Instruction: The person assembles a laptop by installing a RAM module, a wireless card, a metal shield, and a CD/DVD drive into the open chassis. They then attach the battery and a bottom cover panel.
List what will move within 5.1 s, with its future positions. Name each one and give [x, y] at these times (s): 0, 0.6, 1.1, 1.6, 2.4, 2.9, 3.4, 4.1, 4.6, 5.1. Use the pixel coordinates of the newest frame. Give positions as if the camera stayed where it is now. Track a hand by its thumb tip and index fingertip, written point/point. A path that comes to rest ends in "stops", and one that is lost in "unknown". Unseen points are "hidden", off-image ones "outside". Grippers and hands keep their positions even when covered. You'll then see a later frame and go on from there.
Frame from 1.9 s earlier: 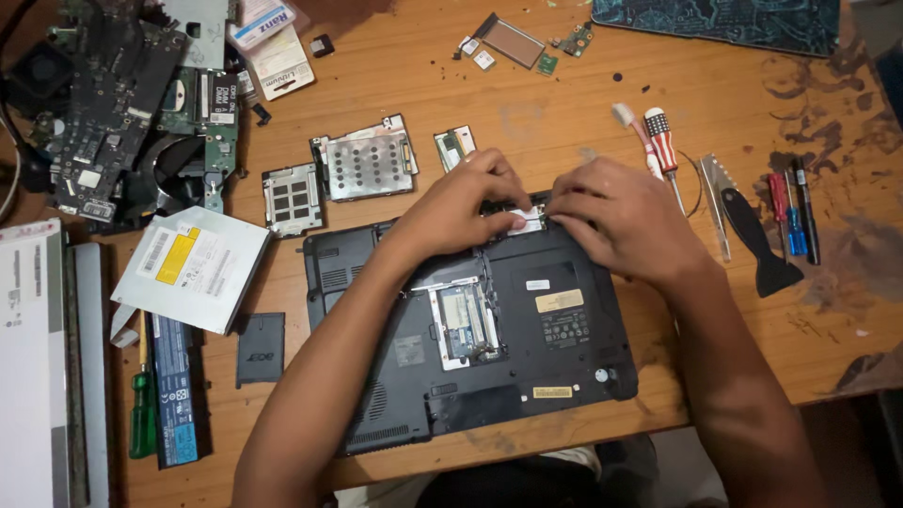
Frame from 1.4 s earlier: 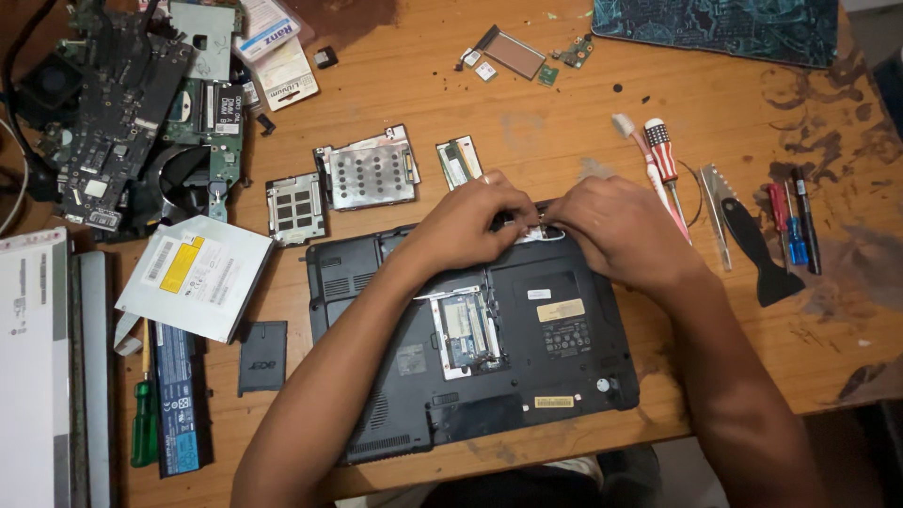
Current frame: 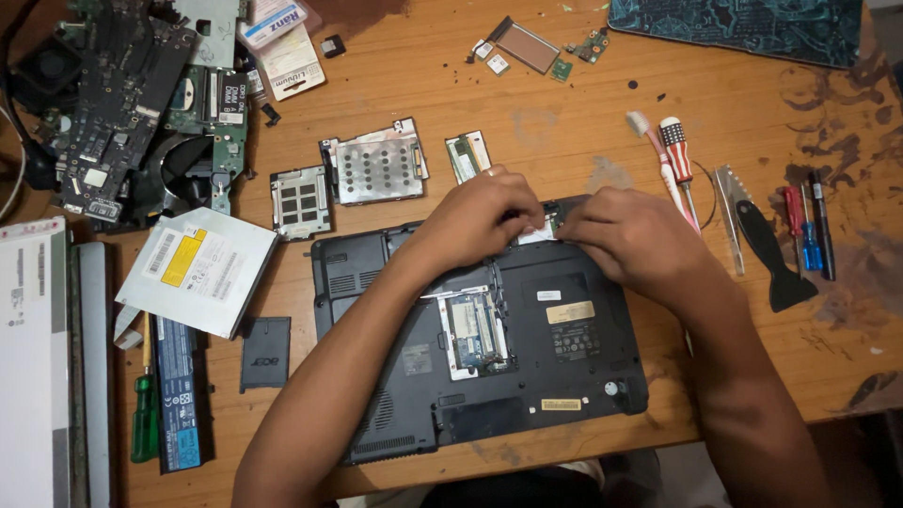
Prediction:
left hand: [532, 226]/[536, 220] [536, 245]/[540, 240] [538, 242]/[538, 236] [537, 244]/[537, 238] [539, 242]/[533, 240] [538, 244]/[531, 242] [540, 242]/[542, 237] stops
right hand: [576, 245]/[566, 235] [580, 246]/[569, 237] [581, 233]/[574, 221] [579, 242]/[566, 230] [574, 240]/[565, 227] [577, 243]/[564, 231] [595, 249]/[566, 232] [597, 245]/[567, 232] [594, 254]/[565, 233] [593, 254]/[562, 234]

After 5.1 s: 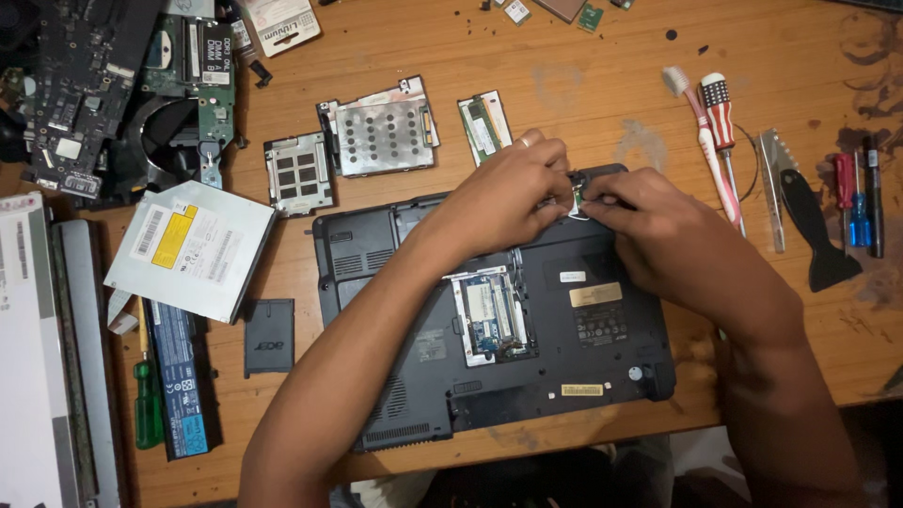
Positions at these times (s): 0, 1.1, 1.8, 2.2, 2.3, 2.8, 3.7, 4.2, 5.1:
right hand: [620, 230]/[586, 208] [621, 232]/[587, 210] [624, 229]/[592, 215] [634, 225]/[602, 209] [625, 229]/[602, 206] [639, 222]/[605, 201] [629, 222]/[597, 210] [599, 208]/[601, 190] [596, 205]/[597, 192]

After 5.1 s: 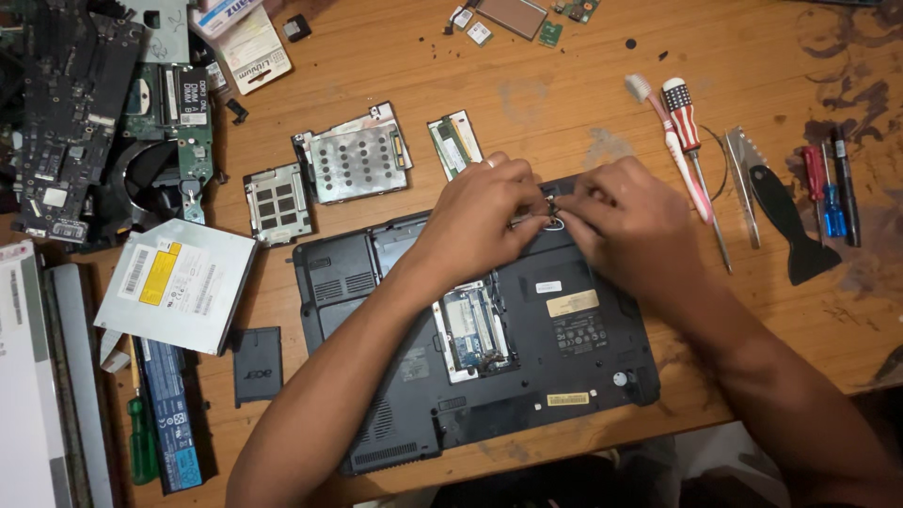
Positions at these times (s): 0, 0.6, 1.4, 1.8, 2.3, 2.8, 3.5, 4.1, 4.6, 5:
left hand: [544, 224]/[535, 218] [530, 221]/[525, 216] [530, 218]/[524, 212] [531, 217]/[524, 213] [528, 219]/[525, 214] [526, 225]/[529, 222] [522, 224]/[526, 222] [521, 225]/[525, 223] [531, 223]/[535, 217] [543, 225]/[543, 220]
right hand: [564, 215]/[562, 203] [566, 219]/[567, 206] [564, 221]/[564, 209] [565, 219]/[564, 205] [568, 226]/[563, 214] [586, 215]/[558, 205] [580, 238]/[556, 212] [595, 219]/[558, 204] [576, 238]/[557, 208] [596, 226]/[556, 203]

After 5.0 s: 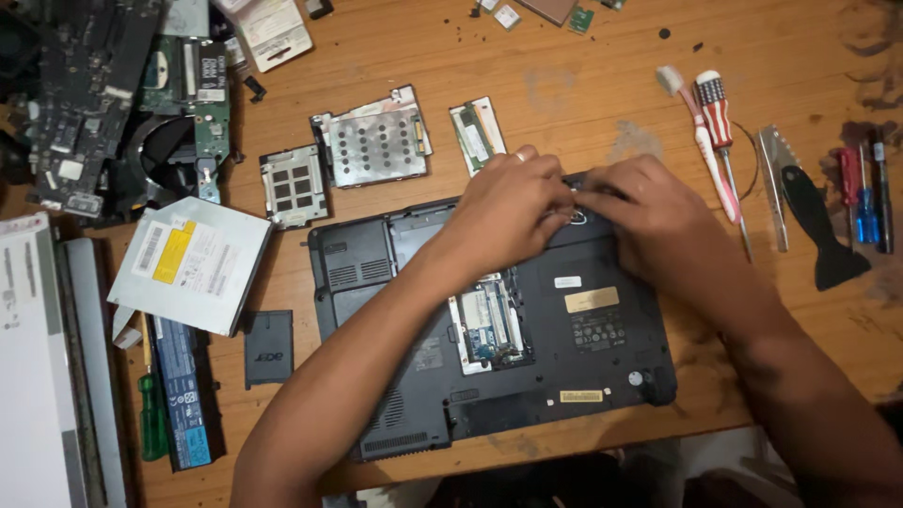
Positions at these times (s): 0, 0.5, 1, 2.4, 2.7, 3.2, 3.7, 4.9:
left hand: [566, 216]/[565, 212] [561, 228]/[556, 202] [557, 225]/[548, 199] [532, 209]/[525, 193] [530, 219]/[528, 208] [542, 223]/[530, 210] [552, 227]/[527, 211] [499, 168]/[482, 160]
right hand: [621, 219]/[580, 194] [624, 219]/[586, 198] [633, 206]/[583, 177] [617, 242]/[562, 226] [617, 232]/[570, 220] [630, 215]/[586, 205] [622, 233]/[582, 218] [629, 211]/[577, 203]

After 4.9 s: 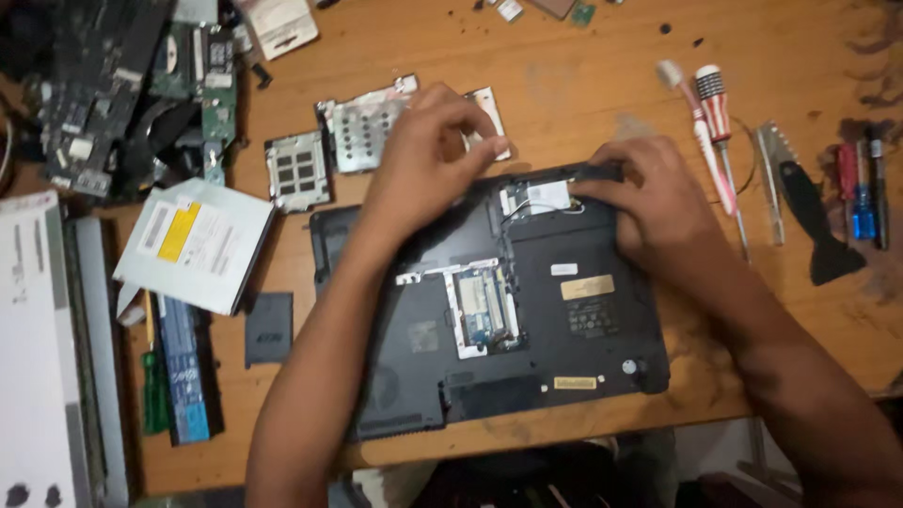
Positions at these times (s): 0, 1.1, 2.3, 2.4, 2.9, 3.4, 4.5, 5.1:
green RAM module: [477, 124] [477, 124] [491, 195] [482, 246] [472, 270] [473, 275] [463, 324] [472, 320]
left hand: [501, 151]/[484, 143] [359, 194]/[344, 198] [392, 217]/[383, 208] [426, 250]/[421, 214] [452, 286]/[466, 221] [472, 314]/[474, 238] [468, 366]/[456, 296] [484, 358]/[470, 288]
right hand: [628, 199]/[577, 189] [590, 172]/[585, 162] [511, 174]/[497, 168] [507, 223]/[493, 206] [499, 257]/[485, 231] [501, 245]/[496, 238] [523, 216]/[517, 210] [518, 221]/[514, 217]

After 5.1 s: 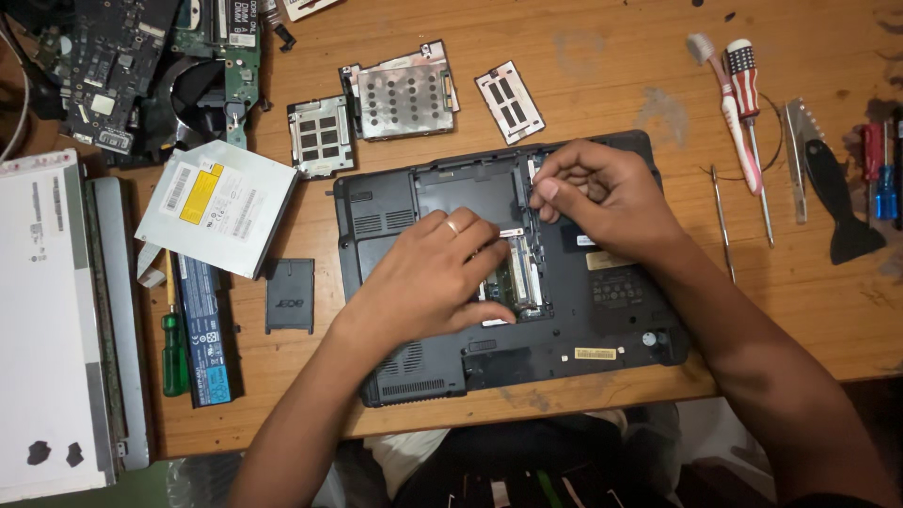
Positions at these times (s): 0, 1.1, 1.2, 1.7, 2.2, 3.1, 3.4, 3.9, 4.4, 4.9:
left hand: [512, 322]/[497, 252] [510, 321]/[499, 252] [511, 321]/[499, 256] [513, 320]/[493, 262] [501, 323]/[491, 273] [503, 319]/[492, 272] [507, 315]/[492, 275] [489, 307]/[487, 285] [498, 315]/[465, 225] [491, 314]/[470, 242]
right hand: [545, 187]/[540, 183] [538, 199]/[536, 196] [539, 199]/[537, 196] [537, 202]/[535, 196] [537, 205]/[532, 200] [534, 209]/[530, 202] [534, 210]/[530, 202] [532, 215]/[530, 205] [530, 273]/[507, 270] [541, 260]/[498, 283]

